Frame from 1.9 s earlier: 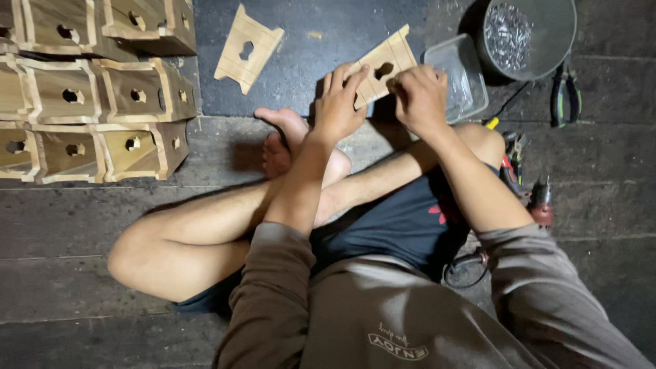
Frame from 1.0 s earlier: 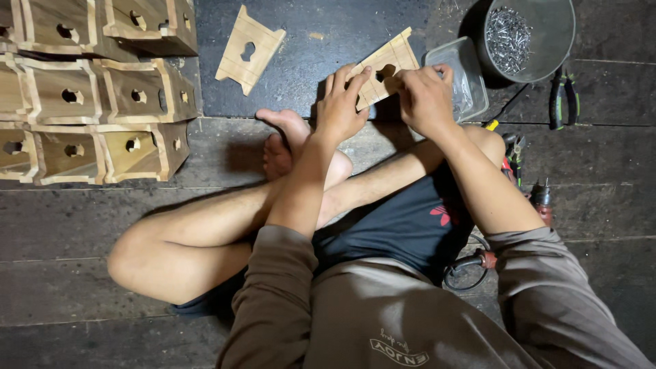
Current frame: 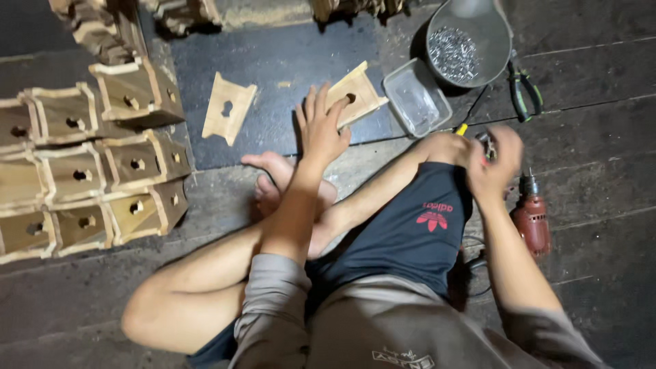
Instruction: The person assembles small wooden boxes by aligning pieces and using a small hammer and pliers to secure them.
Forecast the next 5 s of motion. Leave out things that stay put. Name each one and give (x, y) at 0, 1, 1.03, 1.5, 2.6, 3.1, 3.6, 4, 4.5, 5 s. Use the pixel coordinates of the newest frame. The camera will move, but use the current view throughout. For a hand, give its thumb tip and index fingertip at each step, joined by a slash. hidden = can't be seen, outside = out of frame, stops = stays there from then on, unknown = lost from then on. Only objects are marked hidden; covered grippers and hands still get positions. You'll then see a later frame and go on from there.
claw hammer with red and black handle: hidden (481, 161) (481, 163) (501, 143) (405, 116) (413, 126) (372, 125) (378, 119) (386, 113) (384, 120)
left hand: (347, 131)/(347, 101) (355, 117)/(354, 115) (355, 117)/(354, 115) (353, 117)/(353, 121) (354, 117)/(352, 110) (356, 125)/(338, 80) (353, 123)/(337, 82) (352, 125)/(338, 81) (351, 126)/(337, 82) (347, 119)/(337, 82)
right hand: (476, 141)/(488, 131) (479, 173)/(488, 162) (478, 171)/(490, 161) (506, 145)/(507, 156) (398, 148)/(410, 114) (406, 150)/(418, 120) (376, 149)/(377, 128) (381, 143)/(383, 119) (388, 135)/(391, 114) (381, 139)/(379, 119)

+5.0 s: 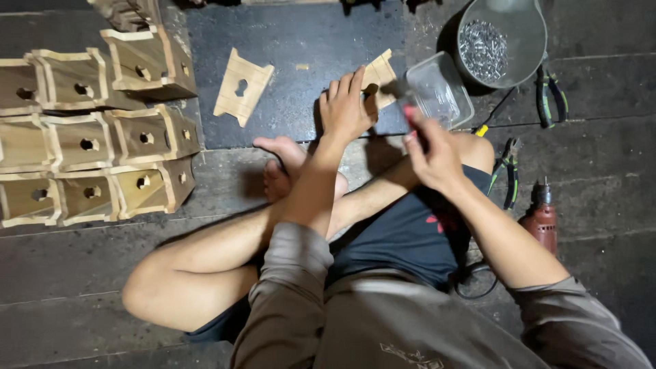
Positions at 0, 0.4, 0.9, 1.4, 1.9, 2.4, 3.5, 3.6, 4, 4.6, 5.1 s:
small wooden box with keyhole cutouts: (376, 84) (375, 86) (377, 83) (379, 85) (378, 86) (366, 108) (352, 96) stops
claw hammer with red and black handle: (411, 115) (405, 113) (400, 116) (403, 122) (413, 131) (520, 190) (474, 239) (474, 239) (474, 239) hidden hidden
left hand: (368, 110)/(361, 69) (374, 120)/(363, 70) (376, 112)/(362, 67) (372, 114)/(363, 68) (369, 117)/(362, 69) (370, 120)/(336, 102) (342, 130)/(330, 122) (341, 131)/(330, 124) (342, 132)/(332, 126) stops
right hand: (405, 134)/(405, 113) (408, 136)/(408, 114) (406, 138)/(405, 117) (405, 143)/(402, 122) (413, 151)/(416, 144) (512, 207)/(528, 190) (441, 115)/(445, 109) (437, 119)/(443, 112) (439, 97)/(441, 94) (353, 126)/(343, 111) (351, 128)/(348, 121)

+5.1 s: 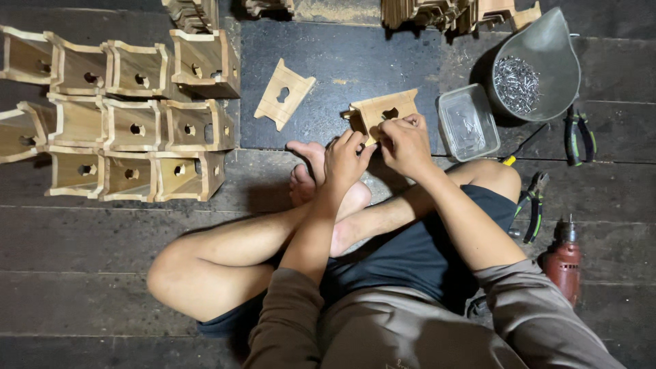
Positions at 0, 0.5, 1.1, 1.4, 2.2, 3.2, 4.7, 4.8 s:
claw hammer with red and black handle: hidden hidden hidden hidden hidden (519, 270) (443, 144) (449, 149)
left hand: (374, 147)/(366, 141) (370, 145)/(364, 142) (375, 147)/(365, 142) (374, 147)/(365, 142) (384, 148)/(376, 130) (379, 139)/(373, 140) (380, 144)/(360, 129) (374, 144)/(357, 132)
right hand: (383, 143)/(382, 135) (381, 140)/(382, 136) (378, 141)/(374, 133) (376, 141)/(379, 140) (523, 221)/(527, 215) (520, 259)/(521, 257) (425, 167)/(440, 131) (432, 171)/(448, 140)

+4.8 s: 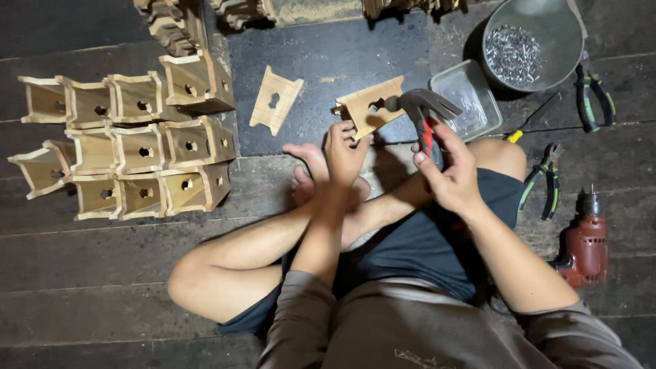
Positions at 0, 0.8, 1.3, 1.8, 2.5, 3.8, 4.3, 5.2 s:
claw hammer with red and black handle: (426, 133) (398, 145) (417, 130) (391, 150) (394, 142) (420, 128) (390, 145) (533, 229)
left hand: (369, 136)/(350, 126) (365, 138)/(354, 137) (366, 138)/(353, 139) (363, 139)/(354, 139) (366, 138)/(353, 137) (364, 139)/(353, 139) (364, 139)/(353, 137) (368, 137)/(350, 120)
right hand: (422, 156)/(434, 123) (393, 160)/(397, 141) (406, 152)/(417, 130) (388, 164)/(390, 142) (389, 161)/(394, 136) (412, 149)/(423, 127) (389, 163)/(389, 142) (521, 247)/(537, 236)

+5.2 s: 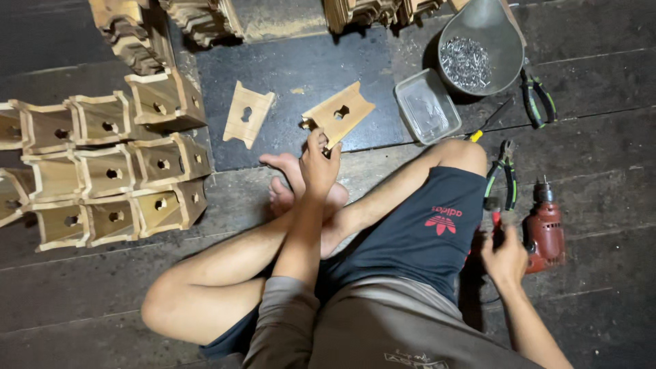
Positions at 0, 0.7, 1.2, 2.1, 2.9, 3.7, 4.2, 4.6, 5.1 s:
claw hammer with red and black handle: (496, 220) (477, 245) (477, 245) hidden hidden (482, 236) (431, 140) (388, 131) (424, 129)
left hand: (340, 145)/(321, 130) (339, 143)/(326, 130) (342, 145)/(326, 130) (343, 146)/(328, 132) (340, 146)/(328, 131) (348, 129)/(348, 129) (349, 129)/(348, 128) (349, 132)/(346, 129) (350, 133)/(345, 120)
right hand: (488, 238)/(500, 227) (428, 117)/(428, 112) (417, 112)/(417, 106) (356, 126)/(356, 127) (384, 133)/(383, 117) (476, 243)/(486, 238) (428, 164)/(437, 142) (389, 156)/(388, 135) (412, 159)/(431, 121)

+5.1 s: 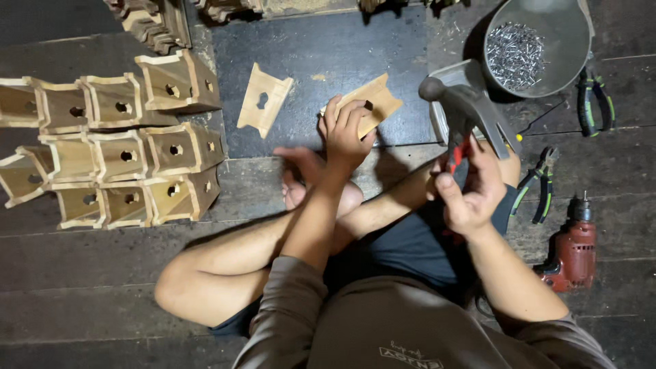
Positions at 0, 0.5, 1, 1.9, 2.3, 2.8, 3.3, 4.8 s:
small wooden box with keyhole cutouts: (367, 104) (366, 103) (367, 99) (366, 99) (362, 105) (314, 117) (2, 320) (142, 254)
claw hammer with red and black handle: (458, 149) (437, 154) (397, 147) (401, 142) (413, 149) (535, 249) (506, 251) (506, 251)
left hand: (373, 129)/(368, 115) (371, 132)/(366, 109) (371, 133)/(365, 106) (370, 135)/(364, 109) (369, 135)/(364, 107) (305, 157)/(293, 110) (37, 302)/outside (282, 119)/(264, 103)
right hand: (440, 178)/(467, 138) (427, 173)/(439, 159) (399, 165)/(400, 144) (401, 161)/(404, 140) (418, 163)/(423, 147) (523, 258)/(543, 245) (533, 224)/(547, 212) outside

